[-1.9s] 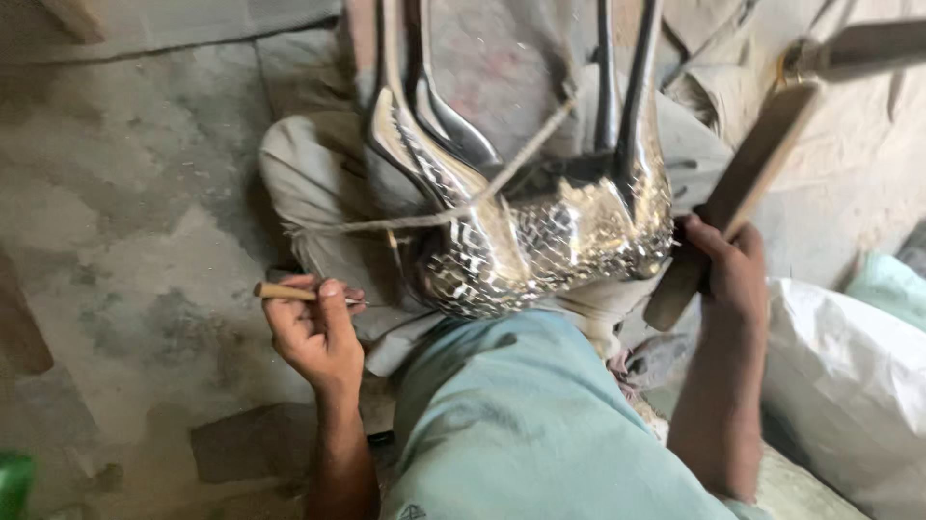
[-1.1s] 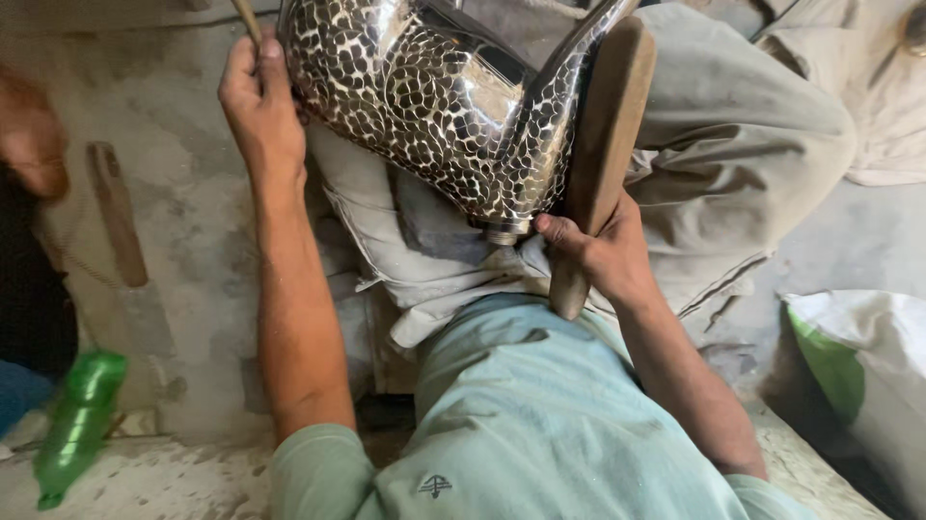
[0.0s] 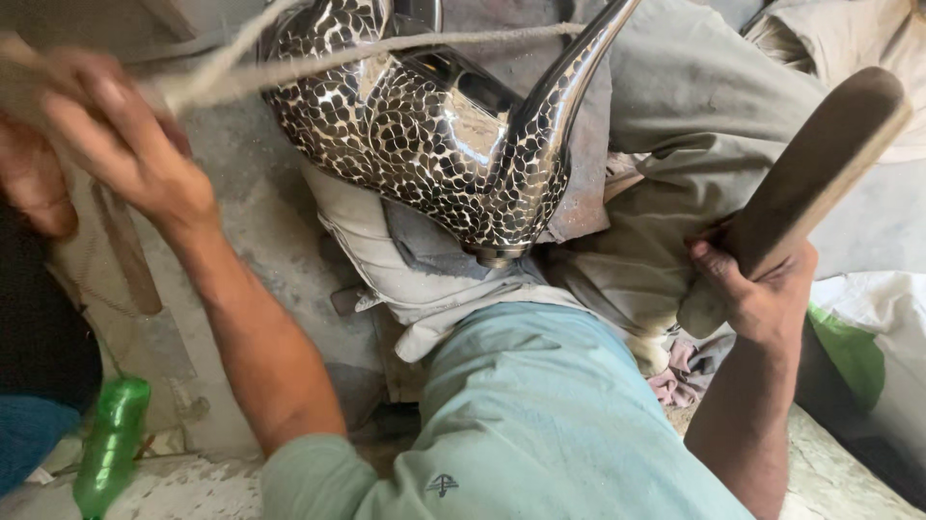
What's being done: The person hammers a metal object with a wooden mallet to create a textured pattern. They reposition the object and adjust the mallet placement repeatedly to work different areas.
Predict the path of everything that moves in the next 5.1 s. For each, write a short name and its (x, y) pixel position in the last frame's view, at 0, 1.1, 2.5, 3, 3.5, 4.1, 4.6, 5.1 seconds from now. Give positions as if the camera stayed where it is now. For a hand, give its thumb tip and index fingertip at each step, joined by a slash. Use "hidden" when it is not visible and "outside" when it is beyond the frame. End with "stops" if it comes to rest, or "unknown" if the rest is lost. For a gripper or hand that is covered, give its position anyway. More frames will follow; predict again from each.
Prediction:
small wooden-handled chisel: (36, 61) hidden (484, 284) (488, 291) (436, 266) (442, 182) (543, 154) (543, 153)
thick wooden mallet bat: (793, 202) hidden hidden hidden hidden (746, 279) (850, 179) (745, 100)
light-colored rope: (347, 55) outside (442, 98) stops
long reddish wooden slat: hidden hidden hidden (580, 213) (563, 221) stops
left hand: (100, 56)/(84, 22) (182, 4)/outside (488, 261)/(472, 262) (486, 270)/(474, 270) (433, 274)/(431, 256) (485, 204)/(451, 163) (545, 192)/(546, 126) (549, 190)/(545, 132)
right hand: (700, 243)/(709, 243) (711, 241)/(752, 233) (847, 300)/(861, 265) (648, 222)/(627, 184) (796, 216)/(822, 206) (724, 248)/(760, 251) (795, 176)/(798, 168) (802, 116)/(780, 67)

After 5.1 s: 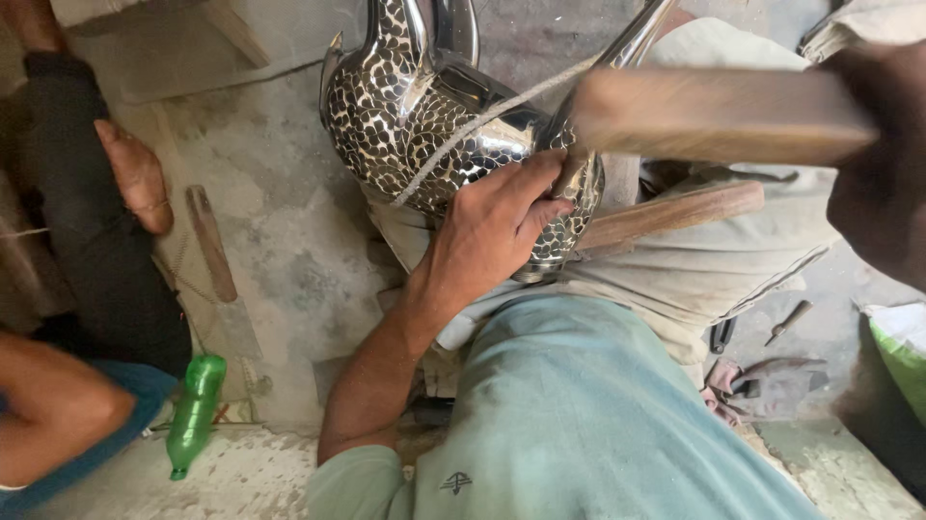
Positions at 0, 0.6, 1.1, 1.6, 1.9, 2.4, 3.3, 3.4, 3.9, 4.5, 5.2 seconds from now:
small wooden-handled chisel: (569, 173) (572, 177) (575, 184) (585, 182) (589, 183) (609, 178) (543, 179) (543, 178) (542, 189) (546, 193) (556, 194)
thick wooden mallet bat: (781, 118) (782, 136) (786, 163) (787, 199) (800, 199) (801, 174) (802, 121) (722, 114) (783, 121) (751, 158) (745, 183)
left hand: (574, 207)/(570, 154) (572, 212)/(571, 161) (571, 219)/(578, 167) (572, 218)/(587, 169) (572, 216)/(589, 169) (579, 215)/(604, 169) (555, 214)/(543, 164) (556, 213)/(543, 162) (552, 218)/(546, 162) (551, 223)/(550, 170) (554, 226)/(563, 176)
right hand: (845, 134)/(817, 86) (842, 138)/(831, 85) (838, 187)/(820, 129) (821, 231)/(818, 174) (815, 236)/(816, 197) (834, 246)/(845, 218) (780, 169)/(777, 131) (778, 165)/(772, 126) (780, 153)/(769, 110) (763, 180)/(774, 128) (799, 215)/(780, 160)

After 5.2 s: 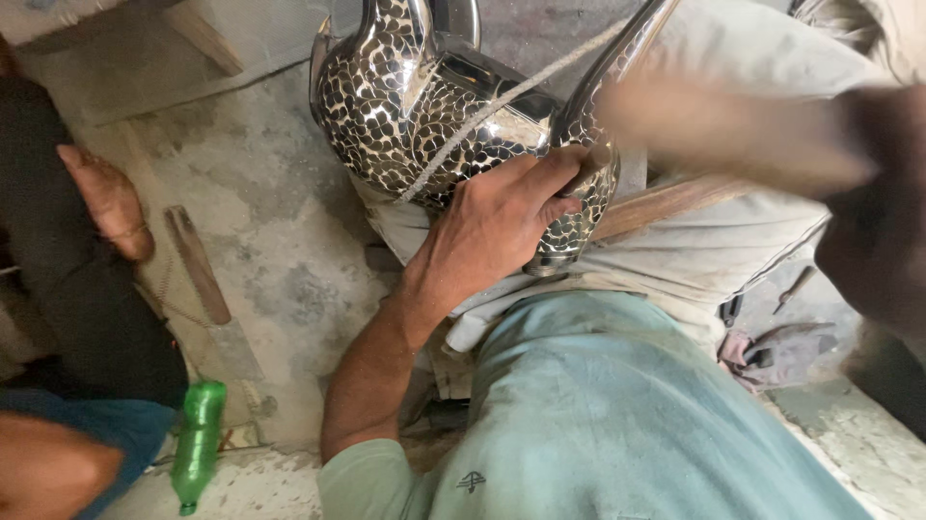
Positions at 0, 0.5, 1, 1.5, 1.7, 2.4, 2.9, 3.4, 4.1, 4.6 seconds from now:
small wooden-handled chisel: (584, 172) (602, 169) (622, 156) (530, 180) (528, 179) (526, 193) (525, 189) (528, 193) (537, 197) (546, 181)
thick wooden mallet bat: (796, 142) (808, 160) (791, 119) (770, 67) (722, 69) (728, 85) (721, 81) (720, 123) (746, 113) (792, 106)
left hand: (583, 208)/(593, 151) (581, 202)/(605, 154) (595, 189)/(613, 142) (560, 202)/(536, 186) (555, 203)/(529, 178) (554, 199)/(527, 196) (552, 207)/(527, 197) (553, 209)/(530, 193) (558, 211)/(534, 189) (564, 208)/(546, 171)
right hand: (858, 171)/(840, 110) (855, 187)/(844, 145) (855, 185)/(840, 141) (814, 130)/(766, 83) (807, 116)/(753, 67) (829, 100)/(754, 44) (803, 120)/(745, 65) (818, 132)/(765, 59) (790, 134)/(777, 54) (874, 144)/(835, 88)

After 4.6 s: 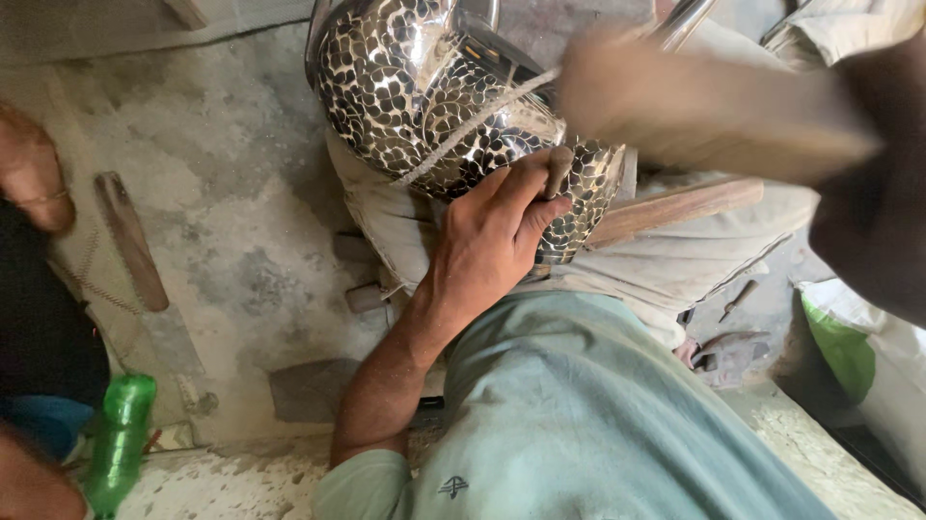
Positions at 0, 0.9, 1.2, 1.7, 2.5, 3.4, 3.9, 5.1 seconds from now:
small wooden-handled chisel: (554, 173) (476, 187) (490, 223) (494, 224) (505, 227) hidden hidden (518, 195)
thick wooden mallet bat: (789, 123) (814, 99) (810, 139) (691, 183) (621, 167) (658, 196) (656, 191) (743, 123)
left hand: (570, 202)/(555, 163) (517, 201)/(497, 184) (520, 235)/(494, 200) (530, 221)/(505, 203) (537, 219)/(518, 198) (542, 229)/(532, 232) (543, 226)/(532, 221) (539, 215)/(523, 191)
right hand: (855, 165)/(831, 109) (853, 176)/(837, 93) (872, 193)/(854, 95) (769, 165)/(714, 94) (729, 165)/(628, 68) (706, 171)/(636, 110) (760, 174)/(689, 90) (795, 183)/(737, 105)

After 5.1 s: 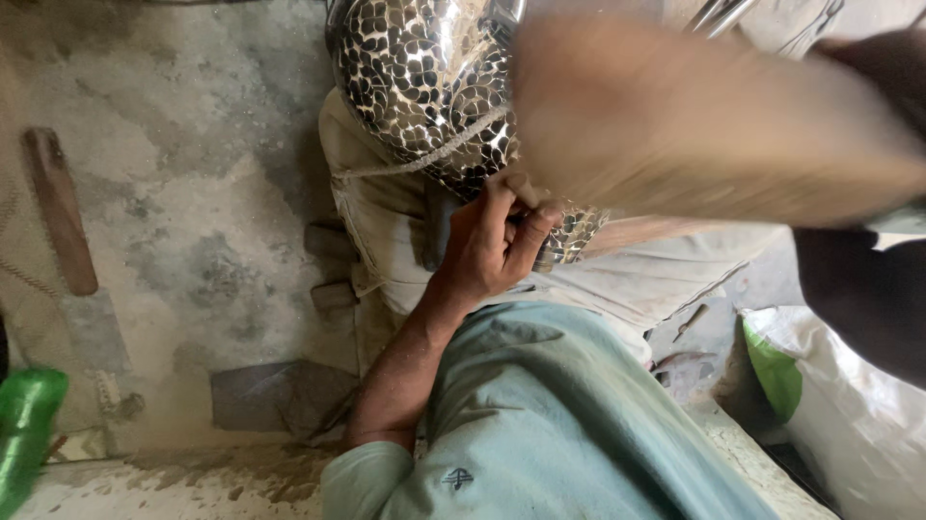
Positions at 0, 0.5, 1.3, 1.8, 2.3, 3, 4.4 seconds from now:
small wooden-handled chisel: (527, 194) hidden hidden (511, 203) (511, 203) (514, 190) (446, 225)
thick wooden mallet bat: (767, 137) (749, 143) (810, 128) (774, 136) (735, 125) (759, 114) (763, 220)
left hand: (546, 216)/(532, 190) (554, 216)/(538, 185) (540, 214)/(533, 211) (536, 207)/(524, 197) (537, 203)/(527, 190) (541, 203)/(534, 196) (473, 235)/(458, 216)
right hand: (806, 199)/(768, 118) (872, 179)/(826, 64) (765, 65)/(747, 17) (753, 109)/(758, 52) (718, 95)/(733, 47) (790, 91)/(773, 40) (722, 217)/(736, 212)

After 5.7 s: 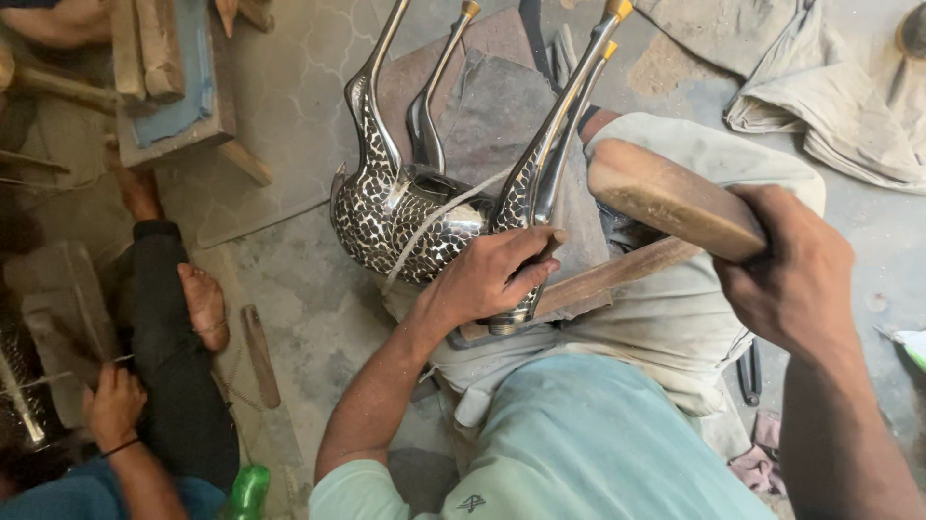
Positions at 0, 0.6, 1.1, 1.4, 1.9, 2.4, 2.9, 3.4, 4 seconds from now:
small wooden-handled chisel: (548, 247) (542, 249) (540, 249) (539, 250) (540, 250) (541, 259) (511, 248) (519, 250) (519, 246)
thick wooden mallet bat: (716, 224) (676, 228) (682, 220) (677, 213) (670, 236) (713, 259) (742, 220) (676, 197) (689, 185)
left hand: (555, 268)/(552, 238) (553, 272)/(549, 242) (549, 272)/(547, 245) (547, 274)/(546, 243) (546, 276)/(542, 251) (550, 280)/(547, 250) (528, 259)/(516, 238) (535, 265)/(528, 241) (533, 263)/(525, 234)
right hand: (714, 246)/(736, 204) (680, 254)/(680, 202) (687, 245)/(686, 196) (674, 248)/(674, 199) (695, 262)/(689, 212) (714, 277)/(717, 236) (749, 264)/(756, 192) (698, 228)/(665, 148) (698, 225)/(650, 154)

